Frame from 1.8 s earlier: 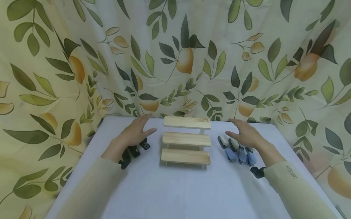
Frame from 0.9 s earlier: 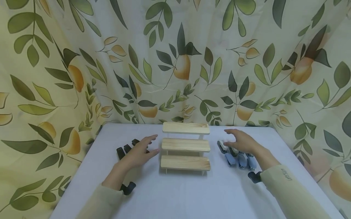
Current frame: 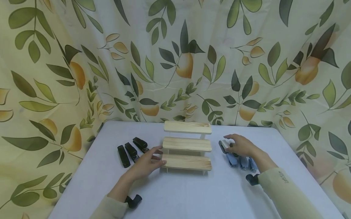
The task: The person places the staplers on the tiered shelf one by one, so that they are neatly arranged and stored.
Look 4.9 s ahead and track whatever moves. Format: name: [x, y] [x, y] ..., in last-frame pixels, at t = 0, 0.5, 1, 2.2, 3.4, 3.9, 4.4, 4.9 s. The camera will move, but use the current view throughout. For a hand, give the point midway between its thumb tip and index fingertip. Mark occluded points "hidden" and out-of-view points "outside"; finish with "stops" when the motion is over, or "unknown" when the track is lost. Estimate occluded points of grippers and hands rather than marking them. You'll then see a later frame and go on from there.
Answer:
small white stapler: [224, 146] [224, 145] [224, 145] [224, 145] [223, 137] [221, 132] [220, 126] [216, 121]
left hand: [171, 153] [172, 156] [172, 159] stops
right hand: [230, 143] [229, 144] [229, 144] [229, 146] [227, 137] [225, 132] [224, 126] [220, 122]

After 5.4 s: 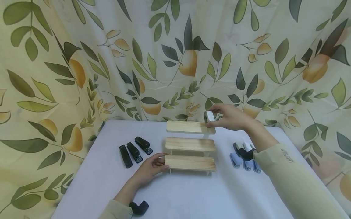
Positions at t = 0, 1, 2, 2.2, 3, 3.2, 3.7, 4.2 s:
small white stapler: [210, 118] [191, 119] [179, 122] [178, 122] [175, 123] stops
right hand: [213, 119] [195, 121] [184, 123] [182, 123] [178, 125] stops

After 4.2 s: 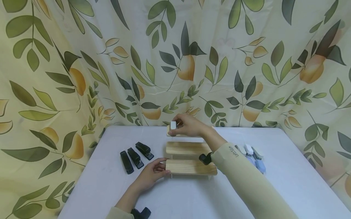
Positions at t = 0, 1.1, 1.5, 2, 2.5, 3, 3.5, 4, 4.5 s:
right hand: [176, 127] [193, 122] [206, 120] [219, 122] [229, 129] [238, 140] [242, 147] [244, 149] [245, 151]

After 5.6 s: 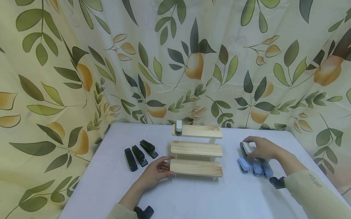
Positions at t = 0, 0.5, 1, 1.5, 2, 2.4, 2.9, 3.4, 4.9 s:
small white stapler: [246, 149] [244, 146] [240, 142] [237, 138] [233, 132] [230, 129] [221, 127] [212, 125] [194, 126]
right hand: [250, 150] [247, 146] [243, 143] [241, 138] [238, 134] [235, 130] [227, 127] [217, 125] [199, 126]

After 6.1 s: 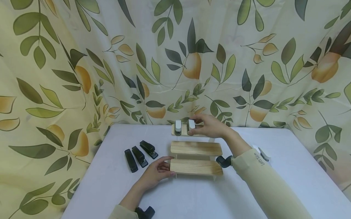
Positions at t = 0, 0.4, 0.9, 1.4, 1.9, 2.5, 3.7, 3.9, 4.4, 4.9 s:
right hand: [195, 126] [194, 126] [194, 126] [194, 126] [195, 126] [203, 125] [222, 126] [224, 126] [230, 129] [237, 133]

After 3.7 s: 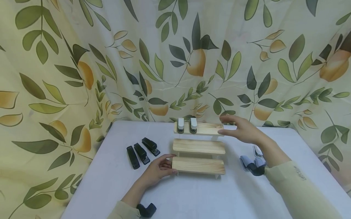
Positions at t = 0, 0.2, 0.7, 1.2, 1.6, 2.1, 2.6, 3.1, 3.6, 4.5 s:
right hand: [225, 124] [227, 125] [234, 127] [241, 132] [246, 137] [253, 142] [259, 146] [262, 148] stops

